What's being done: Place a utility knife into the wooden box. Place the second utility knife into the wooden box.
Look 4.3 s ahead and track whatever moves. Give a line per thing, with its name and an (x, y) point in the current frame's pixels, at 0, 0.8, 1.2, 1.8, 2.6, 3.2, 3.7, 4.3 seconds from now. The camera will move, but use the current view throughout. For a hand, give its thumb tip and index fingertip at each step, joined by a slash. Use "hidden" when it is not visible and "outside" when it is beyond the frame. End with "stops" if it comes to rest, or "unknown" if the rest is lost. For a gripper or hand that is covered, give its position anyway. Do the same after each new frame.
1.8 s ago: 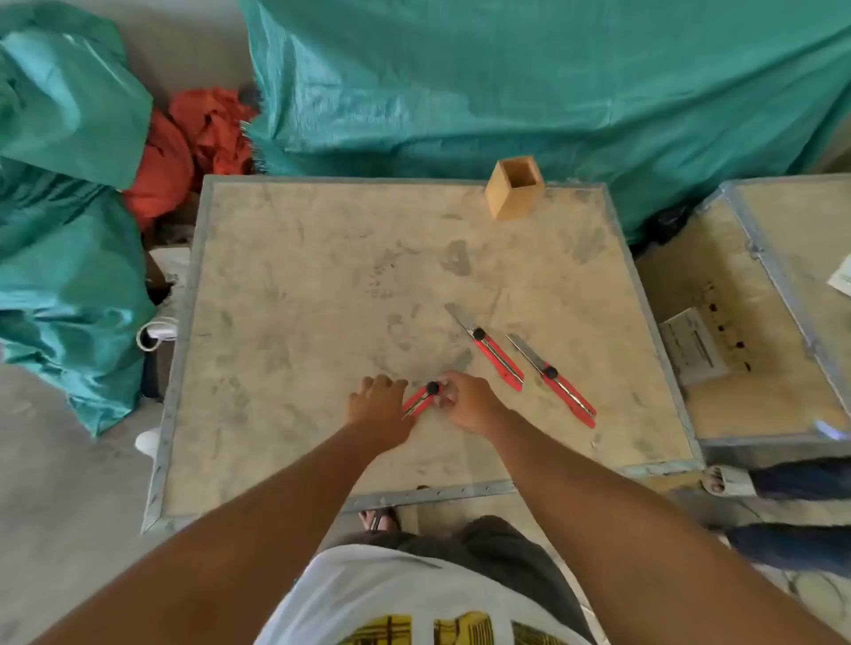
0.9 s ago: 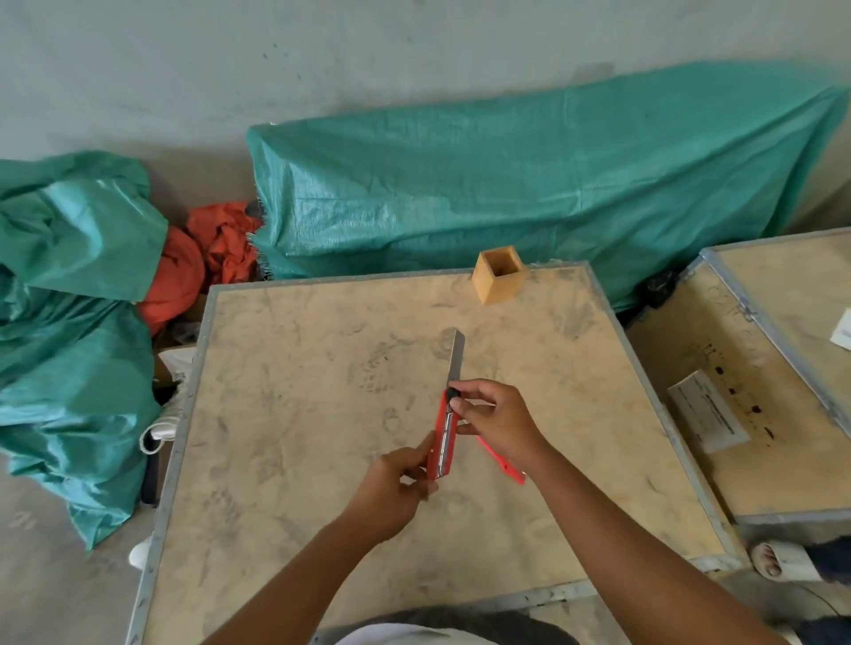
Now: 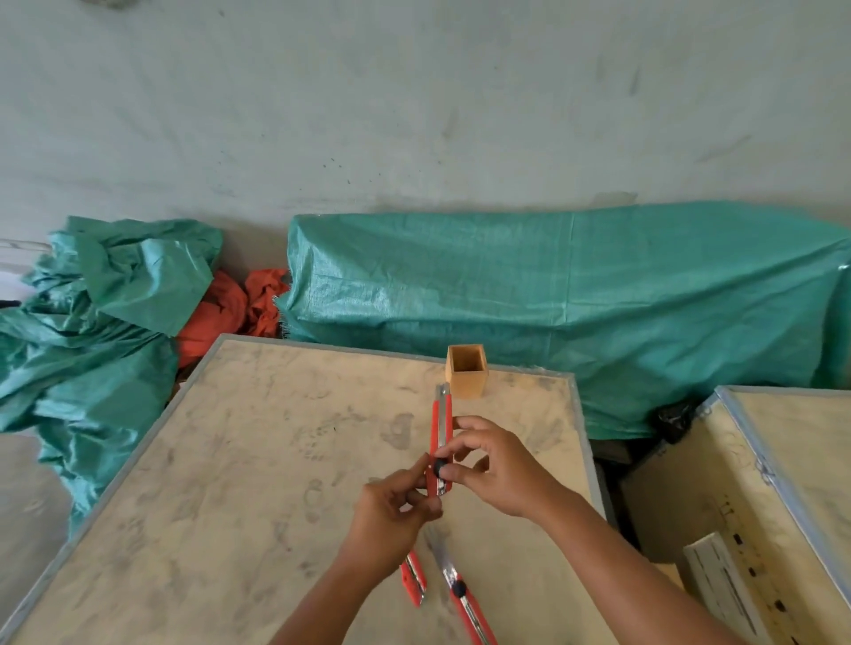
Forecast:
red utility knife: (441, 438) (483, 399) (488, 385) (475, 340) (474, 354) stops
red utility knife: (412, 575) (412, 575) (412, 575) (412, 575) (412, 575) (412, 575) (406, 548) (405, 513)
left hand: (439, 504)/(440, 455) (486, 458)/(486, 411) (487, 439)/(483, 395) (461, 376)/(446, 339) (459, 372)/(441, 350) (398, 540)/(376, 514) (411, 574)/(410, 553) (397, 559)/(399, 517)
right hand: (441, 468)/(435, 454) (480, 429)/(489, 415) (498, 390)/(490, 377) (480, 345)/(476, 334) (485, 358)/(483, 343) (430, 510)/(421, 497) (400, 528)/(387, 514) (405, 484)/(399, 473)

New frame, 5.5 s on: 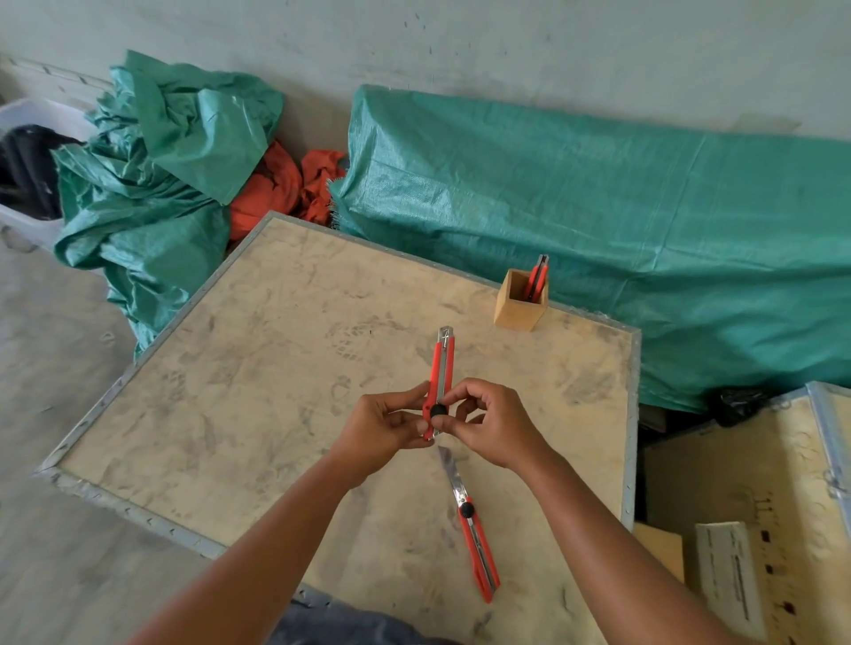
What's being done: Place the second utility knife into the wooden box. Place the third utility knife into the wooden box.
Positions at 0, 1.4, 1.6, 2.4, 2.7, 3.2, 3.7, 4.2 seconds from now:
red utility knife: (440, 382) (543, 268) (536, 271) (521, 279) stops
red utility knife: (475, 541) (475, 541) (475, 541) (475, 541) (475, 541) (474, 544) (460, 514) (466, 413)
left hand: (427, 430)/(432, 390) (520, 298)/(526, 264) (518, 305)/(513, 268) (517, 318)/(502, 288) (486, 396)/(470, 362) (464, 566)/(446, 518) (437, 535)/(455, 496) (441, 432)/(468, 404)
right hand: (434, 422)/(440, 406) (553, 269)/(553, 253) (547, 273)/(544, 260) (545, 314)/(541, 295) (509, 398)/(504, 379) (477, 528)/(462, 505) (466, 490)/(465, 474) (478, 390)/(473, 371)

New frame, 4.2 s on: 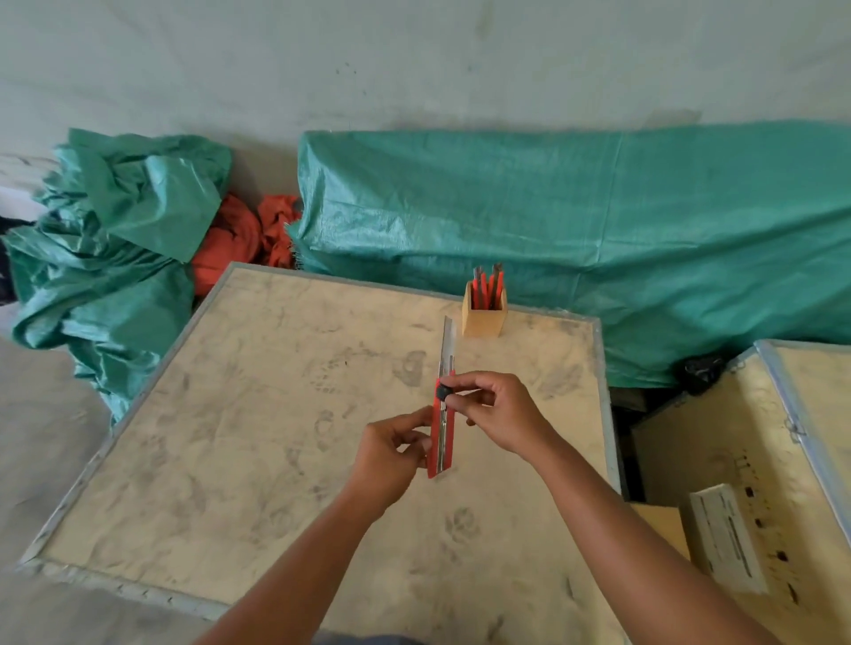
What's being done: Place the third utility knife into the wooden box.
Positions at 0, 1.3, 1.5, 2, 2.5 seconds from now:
red utility knife: (441, 423) (471, 392) (476, 392) (487, 364) (506, 275)
left hand: (421, 445)/(442, 413) (454, 426)/(465, 393) (459, 426)/(472, 392) (471, 392)/(484, 362) (487, 297)/(500, 276)
right hand: (449, 399)/(441, 382) (461, 441)/(470, 413) (471, 439)/(473, 416) (496, 374)/(490, 351) (516, 284)/(511, 267)

